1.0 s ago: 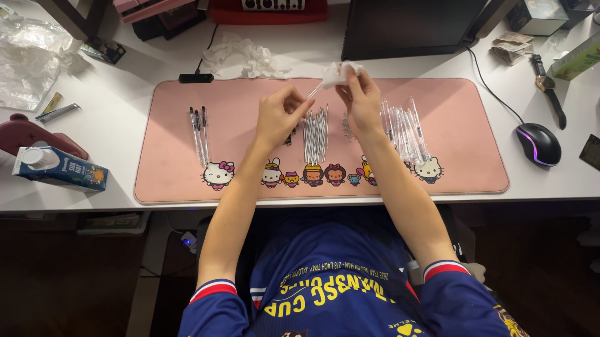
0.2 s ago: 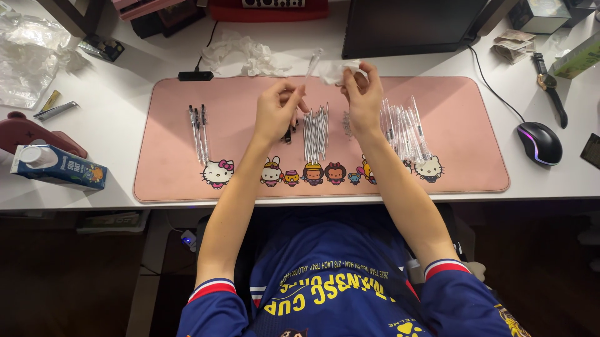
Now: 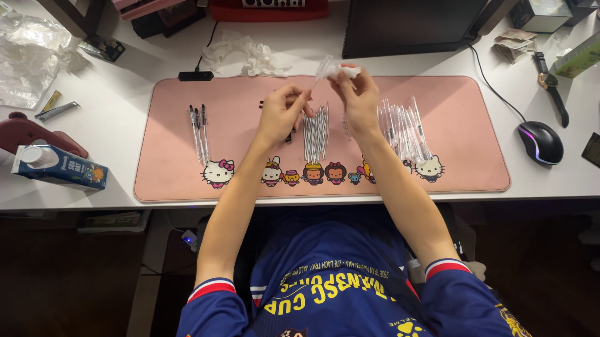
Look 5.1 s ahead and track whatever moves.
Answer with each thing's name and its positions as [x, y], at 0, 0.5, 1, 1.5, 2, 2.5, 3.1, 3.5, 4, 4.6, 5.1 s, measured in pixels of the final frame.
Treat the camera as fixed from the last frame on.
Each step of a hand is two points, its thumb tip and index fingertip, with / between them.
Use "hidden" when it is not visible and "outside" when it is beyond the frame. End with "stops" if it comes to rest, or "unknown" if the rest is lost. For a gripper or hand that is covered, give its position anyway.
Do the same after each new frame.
clear plastic pen barrel: [316, 80] [316, 91] [313, 96] [317, 100] [321, 99] [310, 96] [261, 51] [261, 57] [273, 60] [258, 92] [243, 119]
crumpled white tissue: [339, 71] [329, 73] [324, 73] [330, 80] [339, 76] [316, 86] [319, 65] [313, 66] stops
left hand: [309, 93]/[311, 100] [315, 97]/[308, 109] [312, 97]/[311, 108] [317, 100]/[319, 115] [312, 101]/[315, 118] [307, 92]/[312, 105] [258, 67]/[273, 73] [269, 70]/[273, 71] [276, 75]/[284, 74] [273, 95]/[274, 96] [251, 128]/[247, 127]
right hand: [340, 70]/[341, 64] [341, 74]/[335, 61] [334, 80]/[333, 64] [336, 76]/[336, 72] [343, 71]/[346, 63] [320, 88]/[320, 81] [324, 65]/[326, 62] [322, 59]/[324, 51] [358, 59]/[359, 66] [353, 83]/[354, 88] [350, 136]/[358, 136]

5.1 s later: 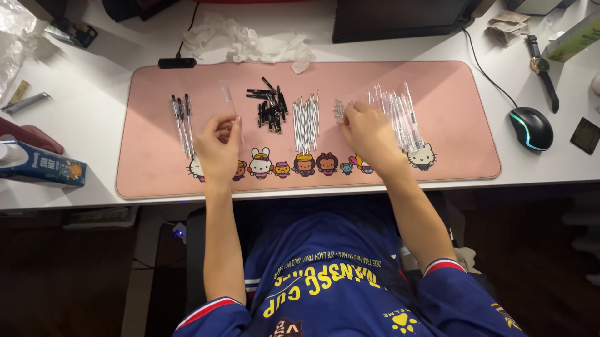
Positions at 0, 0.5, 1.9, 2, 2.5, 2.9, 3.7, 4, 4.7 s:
clear plastic pen barrel: [232, 110] [230, 111] [287, 62] [285, 64] [270, 60] [284, 64] [312, 80] stops
small metal pen spring: hidden hidden [310, 87] [312, 86] [308, 79] [315, 76] [347, 57] [340, 62] [332, 65]
left hand: [240, 120]/[235, 118] [238, 120]/[236, 120] [309, 75]/[306, 75] [311, 77]/[307, 78] [302, 71]/[301, 73] [312, 79]/[310, 80] [310, 89]/[314, 87] stops
right hand: [343, 127]/[352, 127] [345, 127]/[350, 126] [312, 94]/[314, 89] [313, 93]/[315, 89] [312, 79]/[314, 74] [317, 73]/[319, 66] [349, 57]/[352, 54] [344, 59]/[347, 57] [338, 65]/[334, 59]

